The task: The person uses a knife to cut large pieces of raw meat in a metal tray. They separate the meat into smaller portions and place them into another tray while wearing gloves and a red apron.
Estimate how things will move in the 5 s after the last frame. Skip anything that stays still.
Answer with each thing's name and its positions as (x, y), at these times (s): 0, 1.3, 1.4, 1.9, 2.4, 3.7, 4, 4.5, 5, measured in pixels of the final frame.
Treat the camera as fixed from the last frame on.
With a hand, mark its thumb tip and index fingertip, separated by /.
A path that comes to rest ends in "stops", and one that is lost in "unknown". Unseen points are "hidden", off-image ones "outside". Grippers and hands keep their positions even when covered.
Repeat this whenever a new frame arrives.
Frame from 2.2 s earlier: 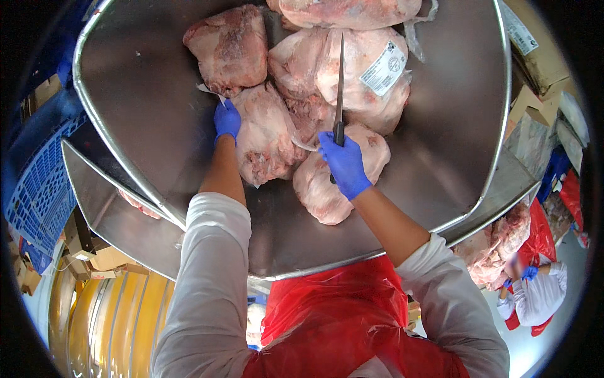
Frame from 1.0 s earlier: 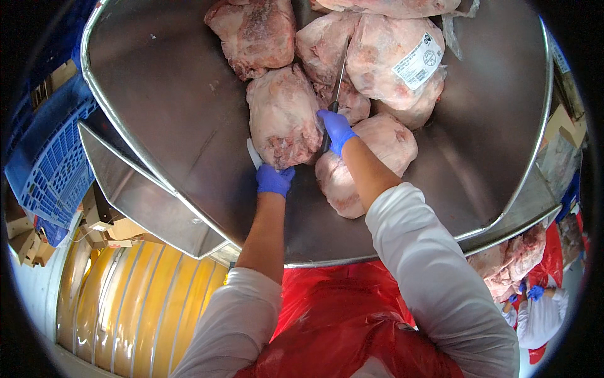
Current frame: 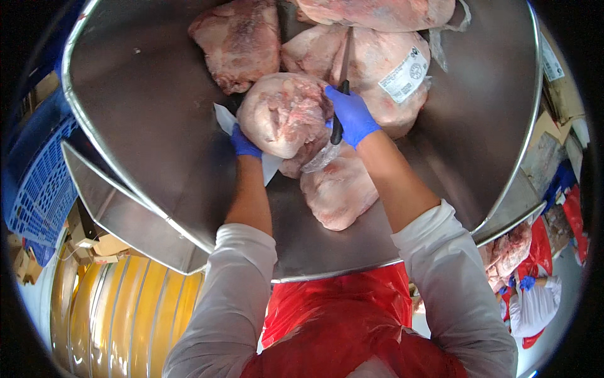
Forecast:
long knife with black handle: (343, 83) (350, 82) (350, 82) (356, 88) (362, 89) (391, 55) (436, 92) (484, 318) (435, 338)
large raw pork leg: (284, 113) (293, 120) (294, 121) (294, 118) (294, 110) (297, 75) (307, 98) (392, 240) (421, 297)
clear plastic wrap with white label: (226, 119) (232, 108) (232, 109) (233, 112) (218, 107) (208, 43) (198, 62) (256, 104) (453, 299)
left hand: (241, 117)/(253, 107) (246, 113)/(258, 103) (245, 113)/(257, 103) (244, 118)/(253, 105) (227, 109)/(237, 94) (216, 58)/(226, 57) (214, 81)/(216, 82) (272, 199)/(288, 162) (444, 314)/(434, 296)
right hand: (327, 86)/(324, 95) (338, 90)/(337, 98) (339, 91)/(336, 99) (343, 103)/(342, 112) (352, 104)/(343, 109) (373, 59)/(360, 51) (412, 99)/(396, 81) (469, 330)/(475, 305) (433, 337)/(434, 327)

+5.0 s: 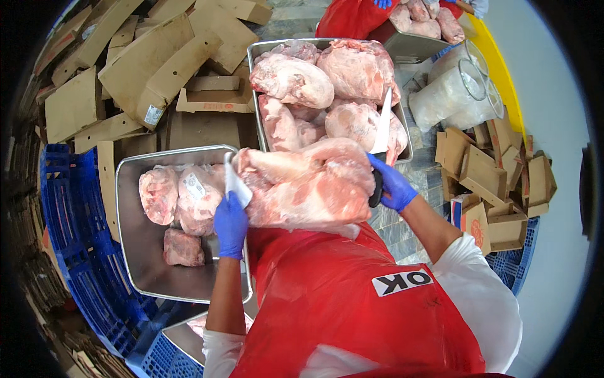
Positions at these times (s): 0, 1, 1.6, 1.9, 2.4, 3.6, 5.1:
long knife with black handle: (381, 146) (398, 64) (377, 34) (422, 107) (420, 131) (403, 92) (373, 65)
large raw pork leg: (302, 185) (316, 102) (313, 101) (313, 101) (313, 101) (309, 101) (348, 103)
clear plastic wrap with white label: (236, 181) (307, 80) (331, 43) (268, 83) (309, 90) (272, 130) (285, 119)
left hand: (231, 195)/(233, 200) (291, 96)/(290, 77) (327, 65)/(333, 69) (279, 91)/(293, 98) (331, 108)/(336, 111) (285, 126)/(274, 125) (317, 117)/(307, 108)
right hand: (367, 155)/(352, 157) (388, 80)/(385, 86) (372, 59)/(371, 68) (418, 116)/(416, 123) (428, 144)/(426, 144) (432, 101)/(424, 91) (382, 92)/(375, 95)

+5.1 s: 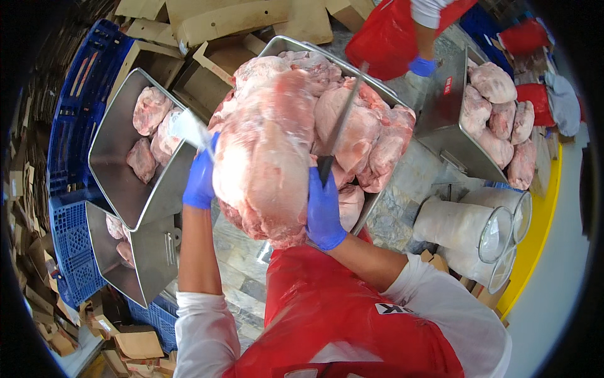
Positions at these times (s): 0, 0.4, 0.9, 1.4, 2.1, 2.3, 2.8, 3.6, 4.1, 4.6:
long knife with black handle: (338, 132) (352, 166) (366, 212) (373, 210) (356, 199) (358, 202) (350, 215) (345, 227) (344, 212) (356, 202)
large raw pork leg: (266, 156) (305, 162) (297, 167) stops
clear plastic wrap with white label: (192, 130) (289, 98) (242, 101) (263, 98) (269, 105) (263, 106) (247, 101) (268, 102) (271, 106) (248, 102)
left hand: (226, 148)/(232, 132) (279, 115)/(278, 116) (245, 117)/(260, 125) (267, 119)/(265, 124) (266, 126)/(265, 135) (262, 126)/(260, 136) (257, 121)/(260, 130) (267, 123)/(267, 131) (268, 126)/(268, 134) (258, 118)/(265, 127)
right hand: (312, 172)/(308, 169) (337, 180)/(331, 184) (399, 253)/(399, 226) (415, 245)/(401, 222) (403, 242)/(381, 210) (395, 241)/(384, 215) (373, 263)/(373, 241) (389, 278)/(374, 246) (390, 265)/(375, 231) (382, 247)/(377, 227)

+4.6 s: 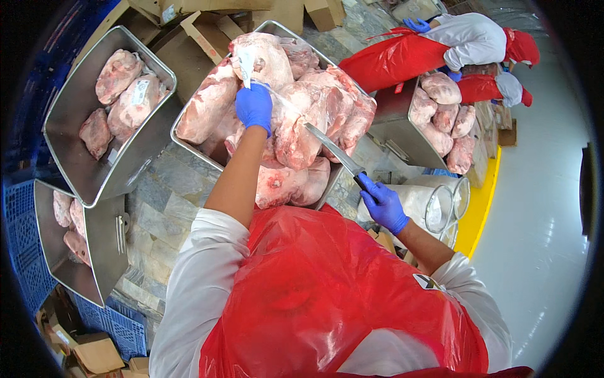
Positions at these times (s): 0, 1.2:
long knife with black handle: (342, 157) (362, 124)
clear plastic wrap with white label: (247, 68) (260, 75)
right hand: (364, 194)/(361, 175) (407, 148)/(391, 130)

